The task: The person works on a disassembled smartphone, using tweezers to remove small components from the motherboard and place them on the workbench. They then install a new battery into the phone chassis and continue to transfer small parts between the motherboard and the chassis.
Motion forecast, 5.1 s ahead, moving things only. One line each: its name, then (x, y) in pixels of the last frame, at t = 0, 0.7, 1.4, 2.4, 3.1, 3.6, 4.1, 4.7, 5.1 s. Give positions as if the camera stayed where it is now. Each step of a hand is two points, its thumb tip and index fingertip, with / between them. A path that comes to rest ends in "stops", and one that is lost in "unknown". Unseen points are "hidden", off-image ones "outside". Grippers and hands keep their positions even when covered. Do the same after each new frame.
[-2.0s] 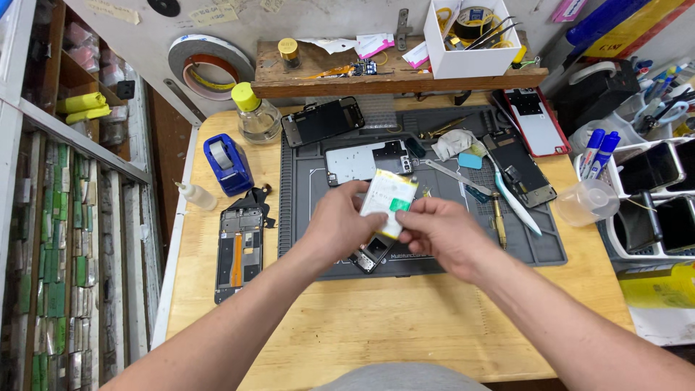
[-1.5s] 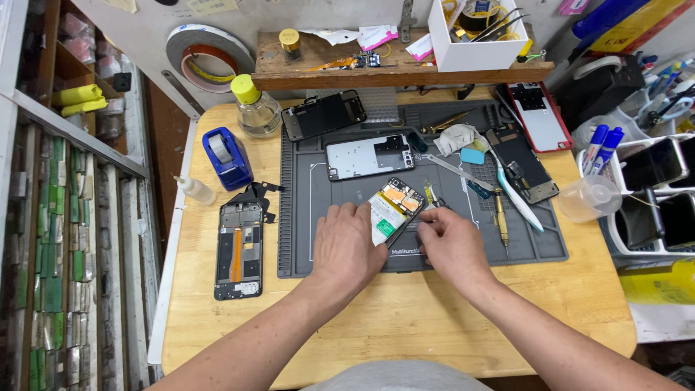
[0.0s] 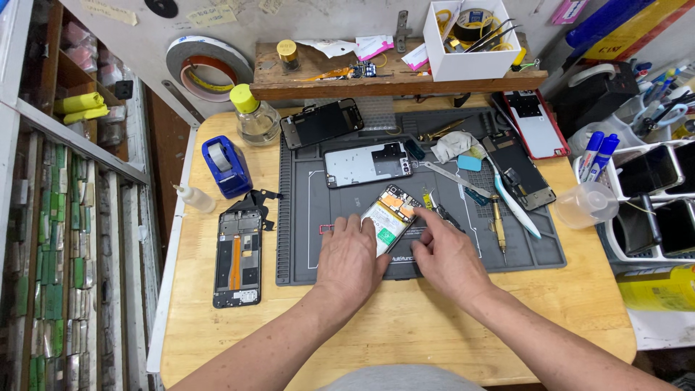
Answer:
white phone battery with green tab: (382, 228) (385, 215) (379, 212) (377, 230) (378, 239) (381, 237) (380, 238) (380, 252) (384, 246)
black phone chassis with motherboard: (386, 224) (388, 208) (379, 203) (376, 225) (377, 239) (379, 238) (377, 241) (378, 247) (382, 244)
metal motherboard cover plate: (450, 218) hidden hidden (439, 230) (432, 208) (385, 212) stops
left hand: (384, 263)/(365, 233) (374, 216)/(367, 204) (376, 191)/(382, 191) (370, 203)/(377, 201) (387, 250)/(359, 211) (392, 253)/(362, 219) (392, 255)/(361, 212) (386, 219)/(370, 199) (383, 222)/(378, 207)
right hand: (416, 247)/(417, 215) (398, 211)/(391, 211) (392, 195)/(382, 199) (434, 199)/(439, 198) (443, 208)/(445, 202) (395, 207)/(396, 204) (396, 213)/(400, 208) stops

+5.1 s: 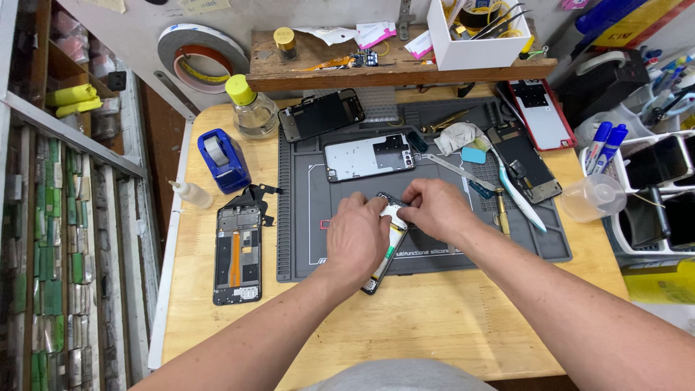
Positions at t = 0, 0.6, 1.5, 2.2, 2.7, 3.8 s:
white phone battery with green tab: (391, 243) (397, 242) (388, 246) (388, 245) (387, 247) (377, 248)
left hand: (390, 219)/(384, 204) (391, 227)/(387, 218) (384, 231)/(377, 209) (383, 230)/(376, 207) (380, 226)/(377, 207) (380, 208)/(372, 203)
right hand: (401, 214)/(408, 201) (385, 203)/(394, 198) (402, 221)/(411, 203) (399, 209)/(410, 208) (401, 202)/(408, 202) (400, 210)/(410, 210)

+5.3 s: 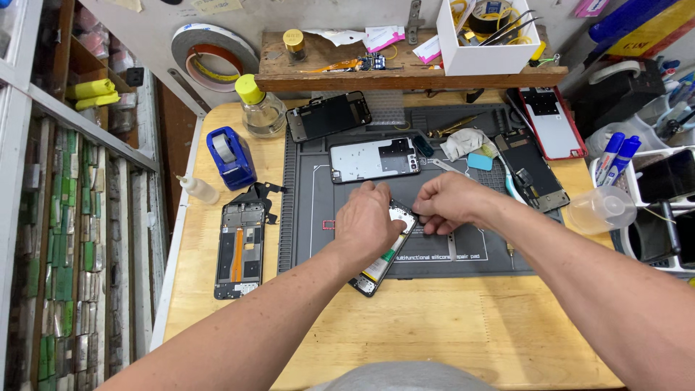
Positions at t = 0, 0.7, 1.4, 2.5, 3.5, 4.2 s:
white phone battery with green tab: (382, 258) (391, 247) (399, 236) hidden (370, 242) (370, 242)
black phone chassis with motherboard: (386, 250) (396, 221) (395, 229) (393, 222) (372, 240) (372, 240)
gold precision screwdriver: (510, 248) (510, 248) (510, 248) (507, 230) (440, 165) (435, 151)
left hand: (403, 228)/(386, 201) (408, 230)/(398, 222) (408, 250)/(402, 216) (395, 223)/(392, 207) (344, 175)/(348, 172) (342, 171)/(341, 162)
right hand: (411, 208)/(416, 213) (412, 215)/(416, 217) (466, 199)/(467, 201) (497, 226)/(508, 221) (438, 169)/(443, 170) (431, 161)/(473, 126)

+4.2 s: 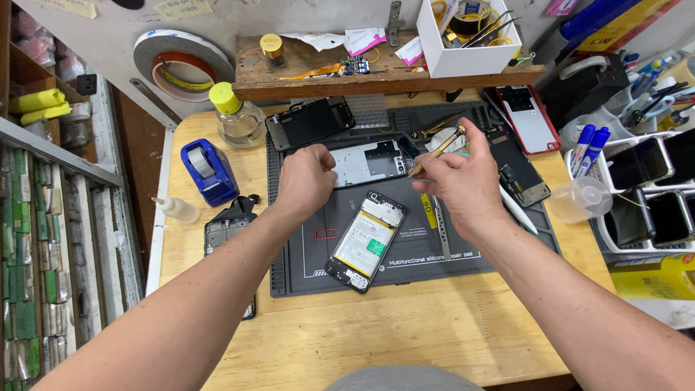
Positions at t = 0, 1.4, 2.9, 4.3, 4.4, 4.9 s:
black phone chassis with motherboard: (366, 241) (366, 241) (374, 249) (377, 212) stops
gold precision screwdriver: (437, 152) (429, 149) (412, 187) hidden hidden hidden
left hand: (332, 175)/(331, 166) (375, 183)/(381, 176) (374, 218)/(397, 175) (409, 277)/(397, 217) (405, 274)/(396, 217) (391, 266)/(398, 224)
right hand: (424, 159)/(461, 121) (415, 155)/(454, 102) (407, 199)/(412, 166) (398, 193)/(395, 183) (398, 198)/(395, 189) (408, 199)/(396, 185)

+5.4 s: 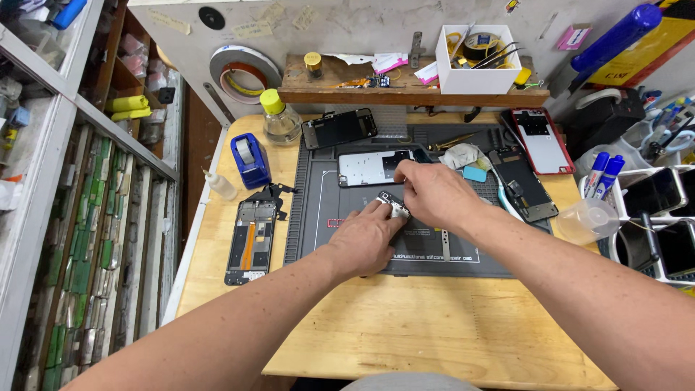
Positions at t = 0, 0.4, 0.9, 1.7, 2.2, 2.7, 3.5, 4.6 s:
black phone chassis with motherboard: (390, 213) (393, 217) (388, 210) (374, 224) stops
gold precision screwdriver: hidden hidden (410, 187) (448, 201) (455, 195) (450, 169) (448, 170) (417, 170)
left hand: (387, 251)/(401, 218) (390, 253)/(403, 221) (382, 247)/(398, 217) (345, 174)/(350, 167) (353, 169)/(353, 167) (392, 168)/(394, 166) (395, 169)/(397, 165) (367, 193)/(404, 155)
right hand: (407, 190)/(401, 178) (406, 187)/(404, 174) (406, 187)/(405, 169) (444, 197)/(452, 183) (450, 191)/(455, 176) (446, 163)/(453, 145) (443, 165)/(450, 146) (414, 173)/(413, 153)

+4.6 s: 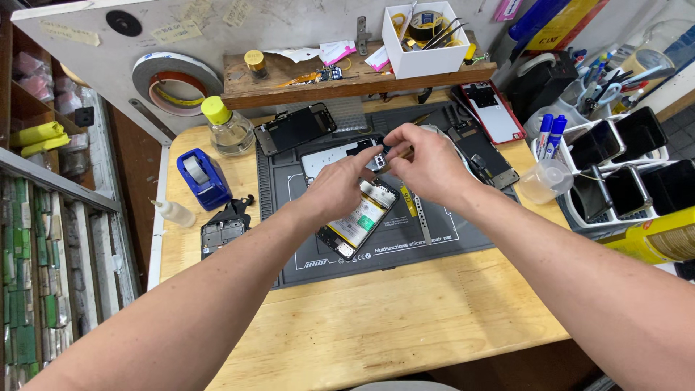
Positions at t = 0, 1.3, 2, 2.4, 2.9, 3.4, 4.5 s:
white phone battery with green tab: (359, 220) (376, 216) (374, 215) (377, 213) (374, 212) (373, 211) (361, 223)
black phone chassis with motherboard: (361, 218) (375, 215) (374, 212) (376, 211) (373, 211) (372, 210) (362, 221)
gold precision screwdriver: (395, 159) (362, 182) (359, 188) (362, 185) (359, 186) (358, 184) (423, 174)
left hand: (349, 190)/(379, 147) (366, 214)/(364, 202) (369, 224)/(366, 205) (372, 225)/(367, 205) (370, 224)/(365, 204) (369, 223)/(365, 200) (319, 181)/(320, 174)
right hand: (393, 162)/(389, 143) (365, 171)/(367, 157) (364, 169)/(357, 157) (365, 168)/(358, 155) (362, 165)/(355, 157) (352, 166)/(359, 154) (414, 173)/(417, 161)

